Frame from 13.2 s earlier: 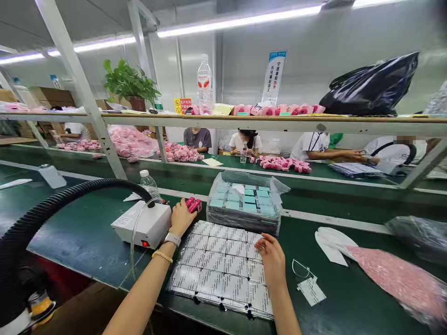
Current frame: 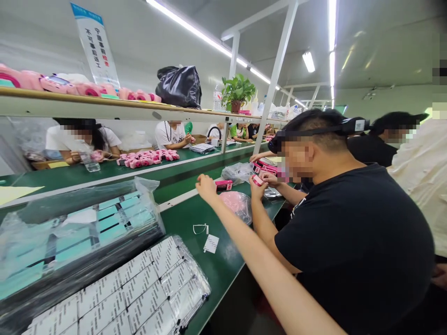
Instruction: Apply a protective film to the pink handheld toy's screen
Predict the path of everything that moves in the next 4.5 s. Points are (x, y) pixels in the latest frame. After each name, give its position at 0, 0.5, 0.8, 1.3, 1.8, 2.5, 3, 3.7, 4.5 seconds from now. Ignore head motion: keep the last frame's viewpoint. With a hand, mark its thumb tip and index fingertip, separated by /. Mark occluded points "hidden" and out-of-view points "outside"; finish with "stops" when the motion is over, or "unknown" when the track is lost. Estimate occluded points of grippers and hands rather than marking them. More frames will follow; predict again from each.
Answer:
pink toy camera: (223, 185) (214, 182) (192, 174) hidden hidden hidden hidden hidden hidden
right hand: (185, 198)/(187, 191) (212, 183)/(214, 178) (192, 173)/(193, 173) outside outside unknown

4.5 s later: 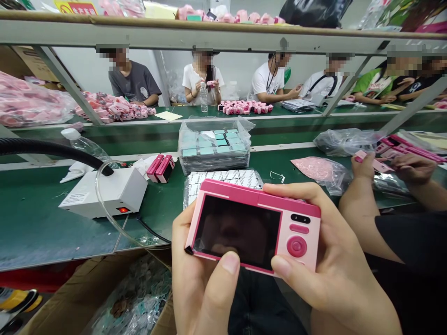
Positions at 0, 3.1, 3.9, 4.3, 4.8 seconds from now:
pink toy camera: (254, 231) (267, 220) (271, 227) (253, 211) (253, 211)
left hand: (231, 240)/(208, 203) (255, 242)/(225, 200) (270, 260)/(233, 203) (247, 220)/(223, 202) (184, 190)/(179, 185)
right hand: (259, 251)/(267, 195) (294, 248)/(294, 188) (300, 241)/(288, 194) (266, 211)/(262, 193) (268, 203)/(254, 199)

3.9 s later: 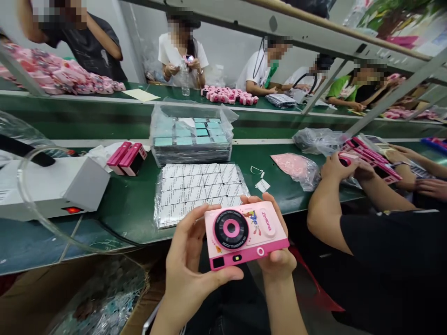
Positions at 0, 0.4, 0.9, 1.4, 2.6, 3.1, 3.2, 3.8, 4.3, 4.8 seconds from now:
pink toy camera: (246, 234) (230, 211) (231, 208) (244, 211) (243, 218) (242, 211) (244, 210) (234, 206) (222, 217) (218, 218)
pink toy camera: (119, 156) (119, 156) (119, 156) (121, 157) (151, 168) (119, 157) stops
left hand: (242, 270)/(206, 206) (222, 222)/(199, 201) (155, 187)/(149, 180) (132, 167)/(126, 165) (141, 188)/(133, 183) (132, 163)/(120, 170) (135, 161)/(123, 168) (152, 171)/(136, 164) (213, 225)/(212, 199) (201, 219)/(197, 189)
right hand: (274, 249)/(266, 195) (243, 211)/(241, 191) (246, 200)/(232, 196) (268, 197)/(269, 184) (261, 209)/(249, 194) (262, 203)/(244, 200) (259, 200)/(244, 196) (250, 200)/(243, 203) (235, 203)/(227, 204) (232, 206)/(224, 205)

